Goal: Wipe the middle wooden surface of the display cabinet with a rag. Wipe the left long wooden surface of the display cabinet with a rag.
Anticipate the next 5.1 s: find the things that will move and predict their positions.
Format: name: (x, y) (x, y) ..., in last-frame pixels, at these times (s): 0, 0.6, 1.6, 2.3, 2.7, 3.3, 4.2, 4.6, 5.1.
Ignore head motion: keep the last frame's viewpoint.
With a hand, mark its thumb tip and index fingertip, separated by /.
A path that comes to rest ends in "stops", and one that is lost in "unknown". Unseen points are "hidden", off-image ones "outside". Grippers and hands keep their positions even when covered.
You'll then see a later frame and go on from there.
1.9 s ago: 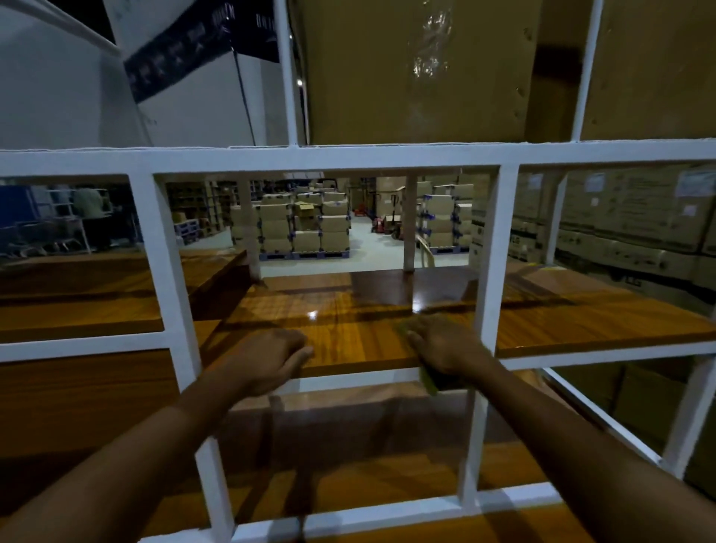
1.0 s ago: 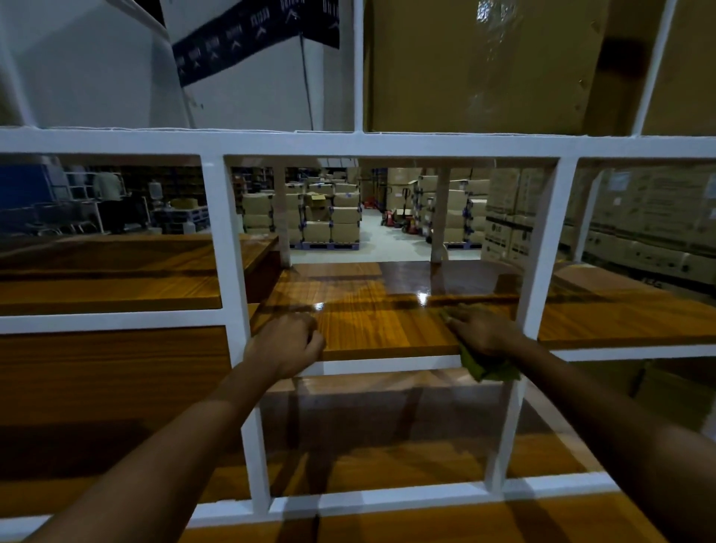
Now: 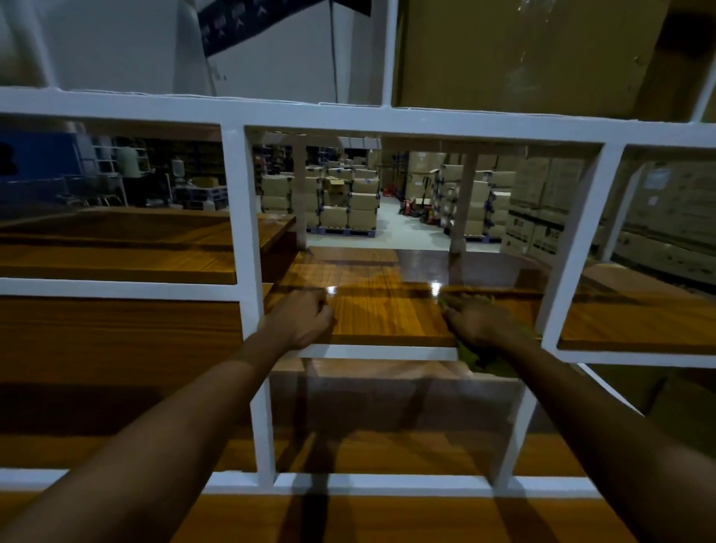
green rag: (481, 336) (402, 343) (484, 342) (406, 320) (411, 303) (448, 345) (458, 355) (311, 357) outside
left hand: (330, 303)/(328, 314) (329, 293)/(327, 312) (332, 290)/(327, 316) (327, 287)/(325, 311) (328, 287)/(325, 307) (335, 296)/(330, 305) (325, 333)/(317, 332) (295, 367)/(303, 330) outside
right hand: (442, 303)/(441, 303) (368, 309)/(366, 302) (453, 307)/(450, 302) (379, 292)/(380, 291) (384, 287)/(386, 296) (418, 309)/(409, 304) (457, 330)/(456, 330) (309, 321)/(306, 333) outside

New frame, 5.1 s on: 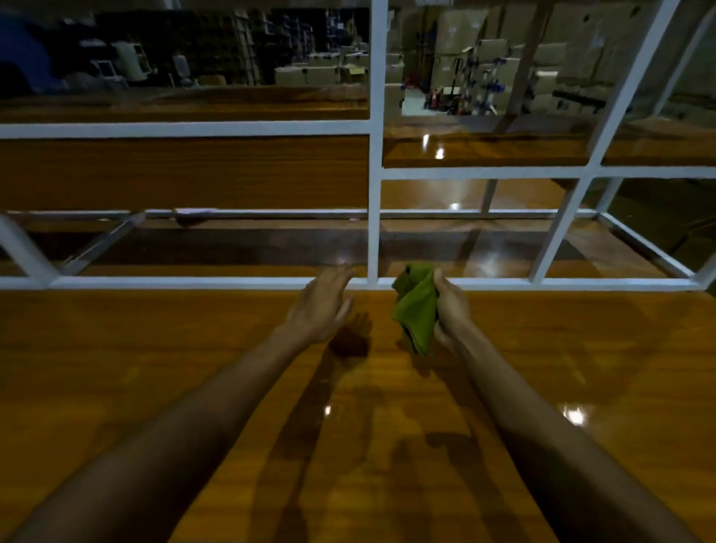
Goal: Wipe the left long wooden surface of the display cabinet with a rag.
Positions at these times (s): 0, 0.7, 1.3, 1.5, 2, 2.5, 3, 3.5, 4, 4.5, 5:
green rag: (416, 307) (323, 500) (307, 533) (338, 514) (256, 502) (349, 450) (308, 497) (291, 430) (325, 375) (330, 397) (287, 360)
left hand: (351, 299)/(351, 273) (266, 525)/(270, 466) (255, 514)/(267, 468) (237, 509)/(248, 458) (210, 483)/(223, 448) (208, 480)/(226, 449) (203, 473)/(212, 429) (235, 417)/(239, 384) (237, 396)/(241, 369) (233, 381)/(236, 357) (243, 352)/(250, 333)
right hand: (433, 276)/(416, 285) (277, 519)/(288, 468) outside/(277, 490) (307, 522)/(317, 470) (214, 499)/(235, 451) (313, 429)/(335, 398) (275, 491)/(285, 446) (260, 425)/(271, 392) (295, 364)/(308, 343) (302, 391)/(314, 372) (264, 351)/(271, 330)

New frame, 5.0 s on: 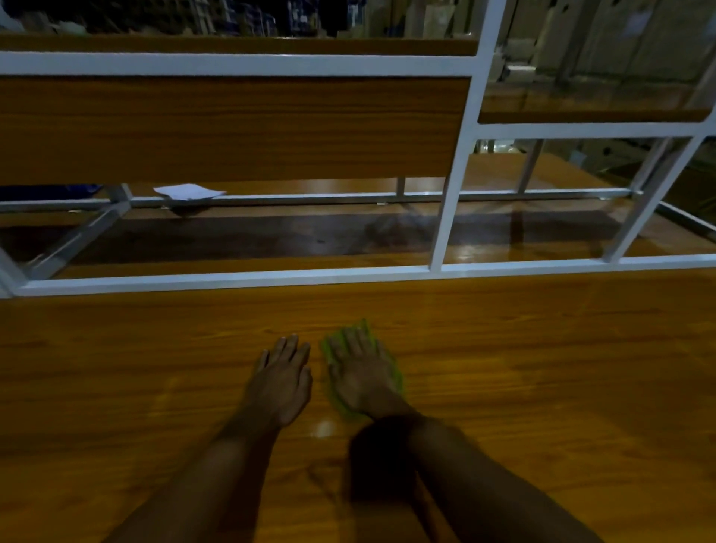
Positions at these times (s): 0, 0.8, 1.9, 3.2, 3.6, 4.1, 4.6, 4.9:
green rag: (361, 369) (364, 379) (410, 315) (424, 408) (310, 468) (430, 528) outside (322, 540)
left hand: (310, 363)/(307, 339) (308, 369)/(303, 347) (319, 337)/(305, 314) (280, 459)/(271, 416) (229, 516)/(231, 466) outside/(220, 500) outside/(194, 519) outside/(159, 536)
right hand: (332, 360)/(333, 333) (336, 371)/(336, 342) (381, 296)/(393, 285) (390, 401)/(392, 368) (265, 472)/(271, 428) (376, 511)/(382, 454) outside (256, 537)/(269, 471)

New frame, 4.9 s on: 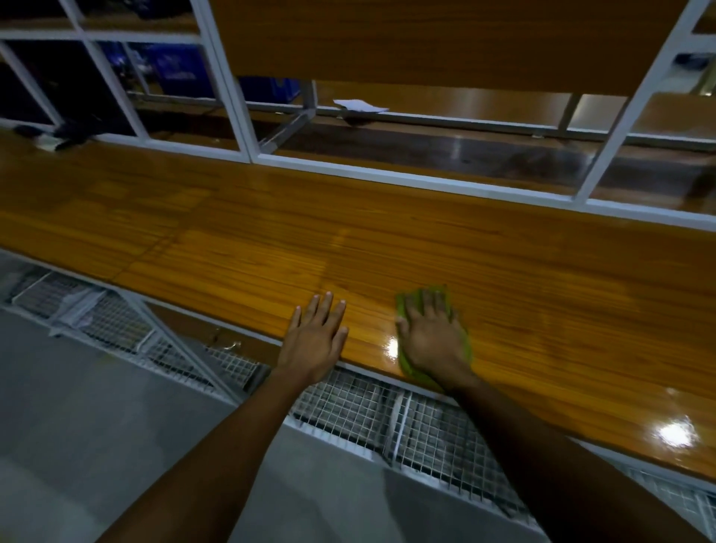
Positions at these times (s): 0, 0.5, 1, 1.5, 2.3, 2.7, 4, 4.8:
green rag: (433, 337) (405, 352) (351, 334) (332, 289) (320, 285) (370, 251) (370, 233) (399, 210)
left hand: (345, 327)/(340, 298) (309, 322)/(305, 292) (305, 315)/(290, 289) (292, 297)/(274, 284) (282, 293)/(258, 288) (292, 283)/(271, 276) (287, 266)/(264, 255) (331, 213)/(314, 205)
right hand: (395, 315)/(406, 290) (374, 343)/(373, 313) (324, 339)/(323, 309) (302, 287)/(302, 267) (296, 288)/(287, 271) (344, 249)/(340, 234) (351, 228)/(349, 211) (376, 203)/(379, 190)

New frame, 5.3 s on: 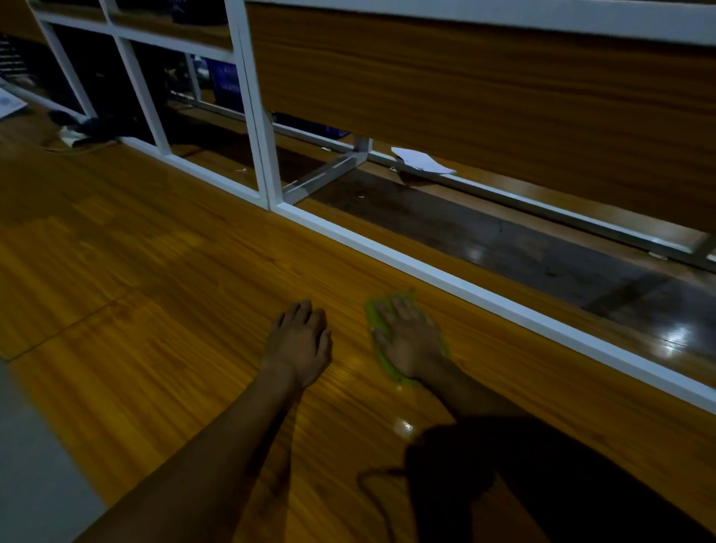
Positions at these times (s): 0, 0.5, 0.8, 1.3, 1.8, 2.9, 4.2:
green rag: (405, 337) (313, 327) (354, 353) (200, 402) (156, 372) (121, 406) (186, 335)
left hand: (328, 330)/(321, 316) (270, 331)/(265, 315) (222, 372)/(214, 342) (144, 378)/(141, 353) (61, 396)/(55, 370) (28, 377)/(32, 348) (95, 351)/(94, 322)
right hand: (377, 323)/(382, 297) (280, 320)/(290, 297) (325, 340)/(333, 324) (152, 405)/(165, 363) (107, 381)/(114, 342) (58, 420)/(63, 379) (144, 333)/(160, 305)

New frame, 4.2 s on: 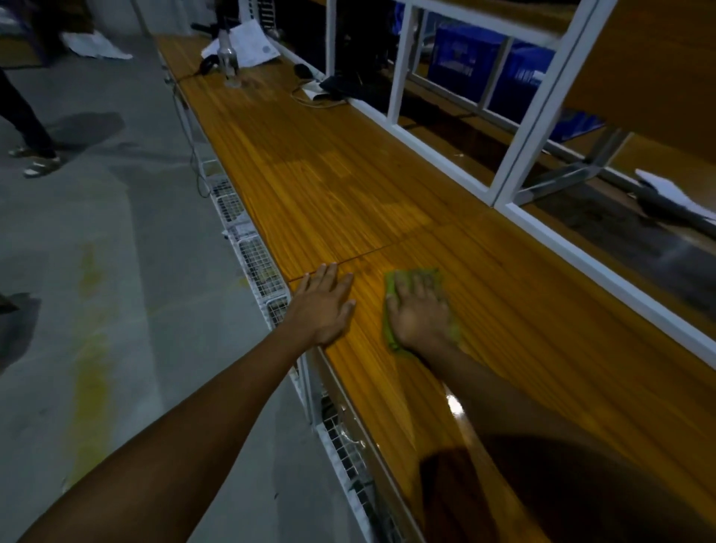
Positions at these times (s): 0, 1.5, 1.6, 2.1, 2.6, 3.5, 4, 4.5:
green rag: (420, 310) (446, 295) (468, 311) (439, 272) (541, 312) (488, 248) (587, 320) (525, 276)
left hand: (355, 298)/(350, 270) (409, 262)/(409, 246) (406, 264)/(407, 245) (402, 255)/(410, 236) (426, 266)/(437, 243) (443, 239)/(453, 225) (454, 245)/(460, 228) (452, 236)/(460, 232)
right hand: (391, 295)/(400, 273) (424, 282)/(422, 262) (446, 293)/(444, 272) (416, 253)/(426, 239) (521, 276)/(544, 272) (472, 224)/(491, 218) (577, 290)/(604, 292) (508, 246)/(531, 248)

